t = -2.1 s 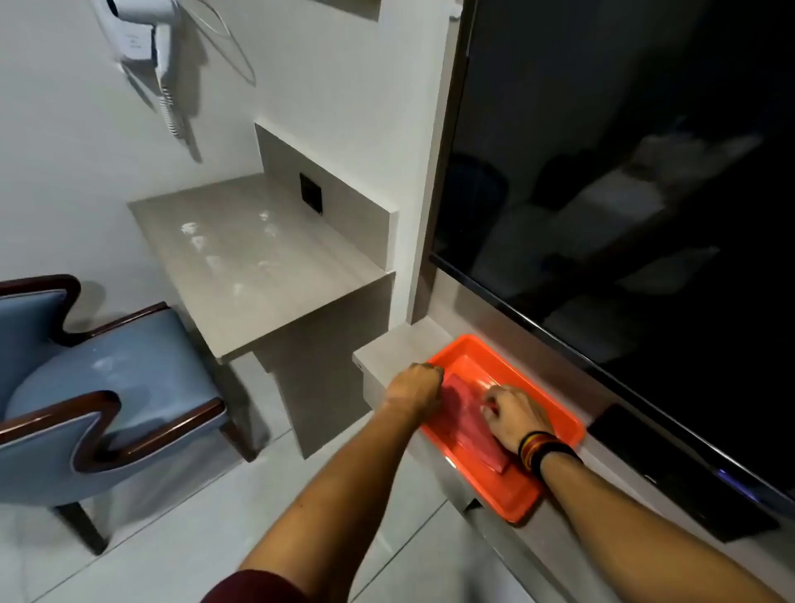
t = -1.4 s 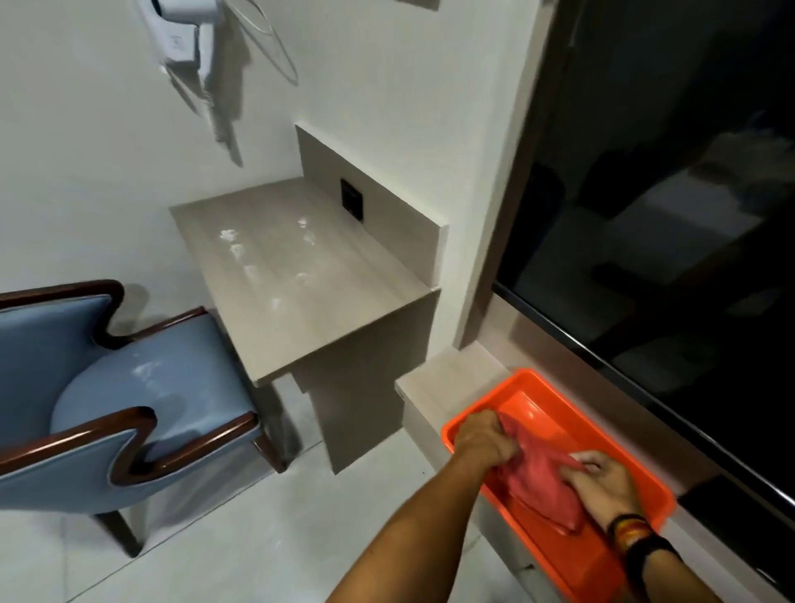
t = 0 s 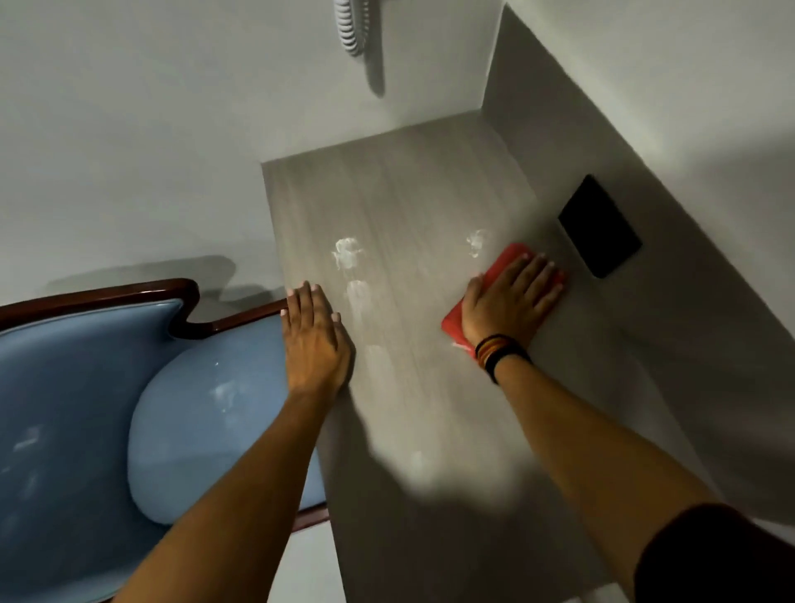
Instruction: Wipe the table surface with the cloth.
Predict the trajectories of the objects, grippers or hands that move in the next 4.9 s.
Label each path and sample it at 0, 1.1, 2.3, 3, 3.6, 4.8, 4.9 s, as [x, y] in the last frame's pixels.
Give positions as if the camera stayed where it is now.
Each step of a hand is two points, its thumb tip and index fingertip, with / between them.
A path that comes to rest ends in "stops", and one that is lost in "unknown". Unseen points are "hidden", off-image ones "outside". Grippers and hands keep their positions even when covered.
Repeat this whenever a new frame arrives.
red cloth: [502, 298] [437, 477] [388, 356] [389, 323] [338, 218] [333, 532] [323, 538]
left hand: [330, 316]/[310, 287] [325, 319]/[306, 285] [326, 319]/[305, 283] [300, 294]/[299, 249] [283, 230]/[289, 192] [318, 482]/[318, 487] [299, 497]/[297, 504]
right hand: [477, 288]/[524, 268] [413, 450]/[466, 433] [371, 360]/[357, 322] [366, 303]/[402, 280] [313, 212]/[320, 184] [335, 545]/[366, 480] [314, 556]/[343, 482]

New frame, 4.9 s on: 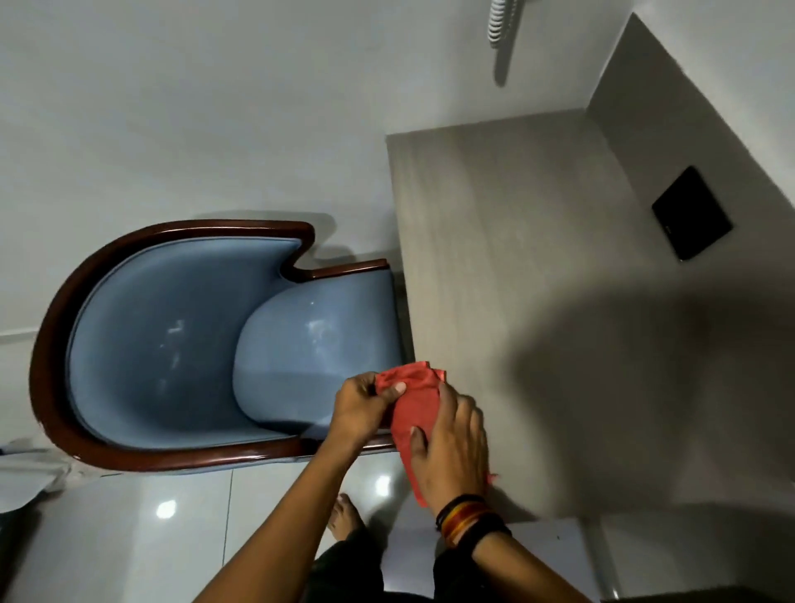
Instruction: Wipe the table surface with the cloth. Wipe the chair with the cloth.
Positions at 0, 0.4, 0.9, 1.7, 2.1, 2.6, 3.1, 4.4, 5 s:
red cloth: [419, 420] [326, 378] [333, 381] [338, 335] [314, 376] [299, 312] [352, 310] [218, 445] [163, 368]
left hand: [402, 387]/[396, 396] [293, 367]/[293, 358] [290, 394]/[303, 387] [260, 328]/[255, 313] [260, 328]/[254, 313] [261, 330]/[254, 314] [262, 330]/[256, 313] [79, 338]/[110, 326] [85, 327]/[125, 319]
right hand: [413, 428]/[441, 380] [324, 390]/[334, 391] [341, 412]/[338, 387] [317, 321]/[340, 305] [305, 382]/[301, 355] [282, 305]/[294, 285] [340, 296]/[359, 280] [229, 388]/[226, 397] [191, 331]/[212, 337]

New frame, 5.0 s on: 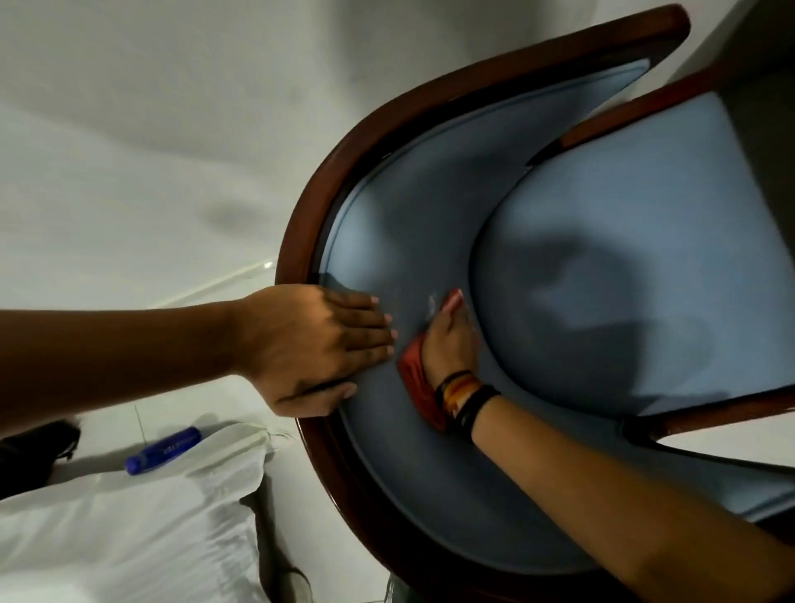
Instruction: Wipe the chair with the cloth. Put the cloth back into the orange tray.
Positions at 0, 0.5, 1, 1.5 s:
red cloth: [424, 370] [555, 402] outside hidden
left hand: [344, 377]/[385, 334] [346, 372]/[388, 337] outside unknown

